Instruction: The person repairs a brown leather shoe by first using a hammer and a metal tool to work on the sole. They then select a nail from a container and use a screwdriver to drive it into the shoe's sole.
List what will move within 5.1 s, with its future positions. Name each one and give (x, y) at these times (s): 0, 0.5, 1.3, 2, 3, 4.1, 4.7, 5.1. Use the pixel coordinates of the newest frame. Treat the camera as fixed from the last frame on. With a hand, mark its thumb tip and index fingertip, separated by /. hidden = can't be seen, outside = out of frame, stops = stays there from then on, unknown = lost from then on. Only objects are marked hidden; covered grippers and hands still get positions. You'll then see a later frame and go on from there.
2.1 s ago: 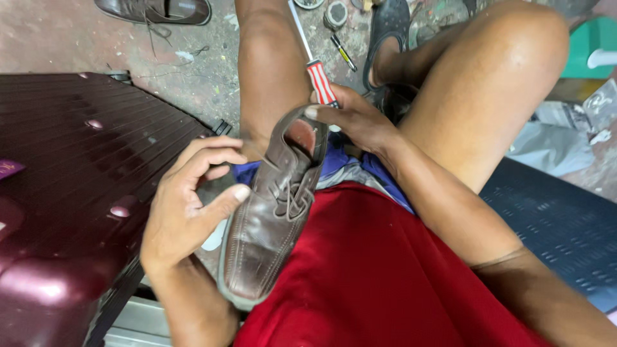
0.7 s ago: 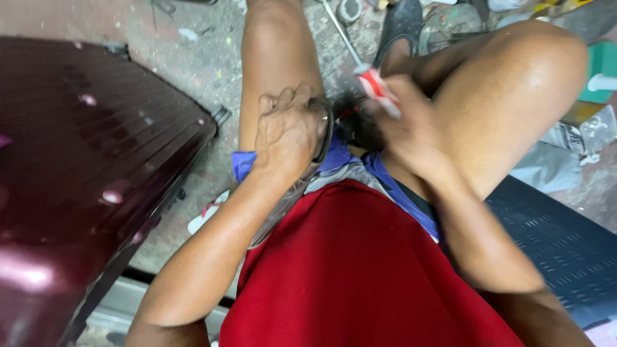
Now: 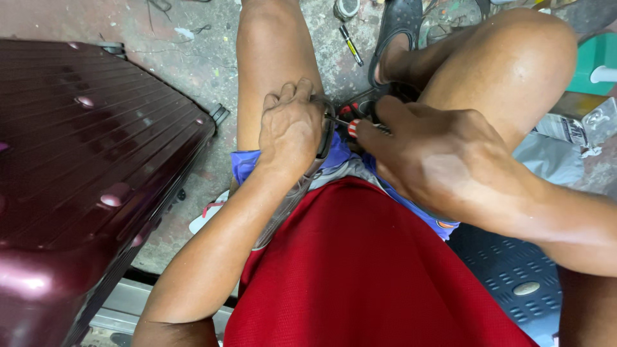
screwdriver with stars-and-stripes handle: (355, 128) (343, 115) (341, 114) (340, 113) (348, 100) (338, 110) (336, 110) (331, 113)
left hand: (318, 117)/(317, 117) (320, 115)/(321, 115) (322, 115)/(322, 111) (327, 122)/(320, 116) (321, 121)/(317, 114) (324, 122)/(324, 112) (331, 122)/(325, 116) (329, 121)/(329, 116)
right hand: (384, 159)/(368, 138) (350, 178)/(332, 161) (382, 140)/(377, 117) (331, 129)/(341, 95) (337, 120)/(360, 87) (345, 133)/(339, 77) (329, 130)/(349, 95) (329, 133)/(332, 89)

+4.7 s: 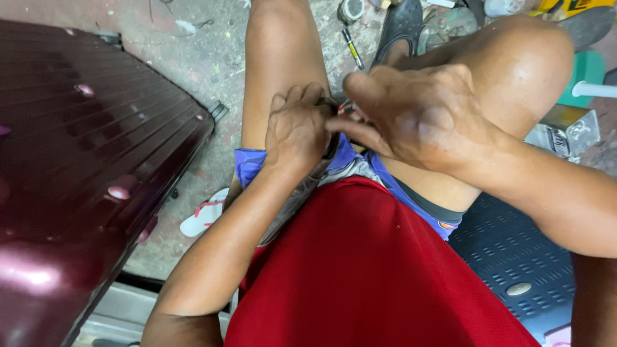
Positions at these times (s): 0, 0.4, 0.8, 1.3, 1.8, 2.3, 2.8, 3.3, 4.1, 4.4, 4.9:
brown leather shoe: (306, 181) (307, 181) (308, 181) (309, 181) (309, 181) (307, 181) (307, 181) (308, 183) (288, 188) (291, 189) (293, 183)
left hand: (334, 125)/(328, 120) (332, 124)/(332, 119) (338, 123)/(330, 121) (335, 125)/(333, 118) (332, 123)/(334, 123) (330, 123)/(330, 118) (337, 123)/(332, 119) (332, 129)/(333, 118) (305, 136)/(301, 97) (310, 130)/(307, 105) (313, 116)/(306, 102)
right hand: (339, 130)/(361, 96) (340, 133)/(345, 89) (347, 139)/(351, 92) (334, 119)/(354, 84) (342, 140)/(343, 94) (333, 123)/(333, 79) (331, 127)/(350, 97) (332, 134)/(342, 94) (365, 144)/(360, 107) (346, 150)/(345, 93) (353, 126)/(347, 71)

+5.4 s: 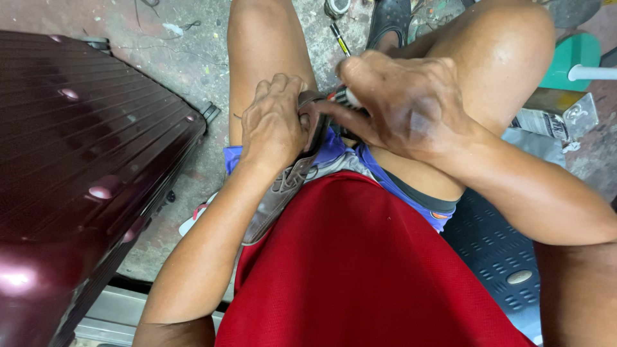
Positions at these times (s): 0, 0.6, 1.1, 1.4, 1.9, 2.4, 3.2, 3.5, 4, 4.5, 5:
screwdriver with stars-and-stripes handle: (336, 96) (338, 99) (336, 94) (338, 94) (352, 85) (350, 90) (349, 91) (346, 96) (350, 96) (345, 101) (349, 90)
right hand: (328, 117)/(348, 72) (339, 114)/(335, 65) (335, 114)/(352, 80) (336, 110)/(346, 67) (344, 104)/(368, 64) (350, 114)/(366, 54) (350, 115)/(365, 61) (339, 116)/(363, 85) (351, 127)/(364, 72) (355, 116)/(355, 76) (345, 99)/(356, 52)

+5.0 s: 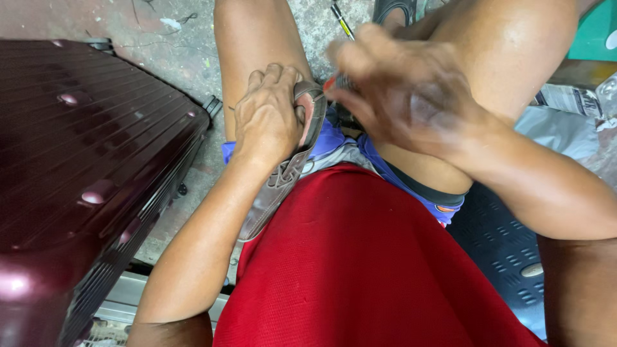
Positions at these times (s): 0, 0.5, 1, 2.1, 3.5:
brown leather shoe: (282, 169) (282, 169) (280, 170) (308, 148) (317, 114)
screwdriver with stars-and-stripes handle: (332, 85) (337, 84) (339, 85) (385, 54) (401, 54)
left hand: (298, 105)/(294, 82) (297, 102)/(292, 83) (293, 104)/(290, 80) (300, 100)/(327, 75) (337, 113)/(353, 62)
right hand: (328, 94)/(333, 43) (329, 102)/(347, 59) (351, 93)/(369, 66) (355, 119)/(351, 89) (357, 130)/(374, 96)

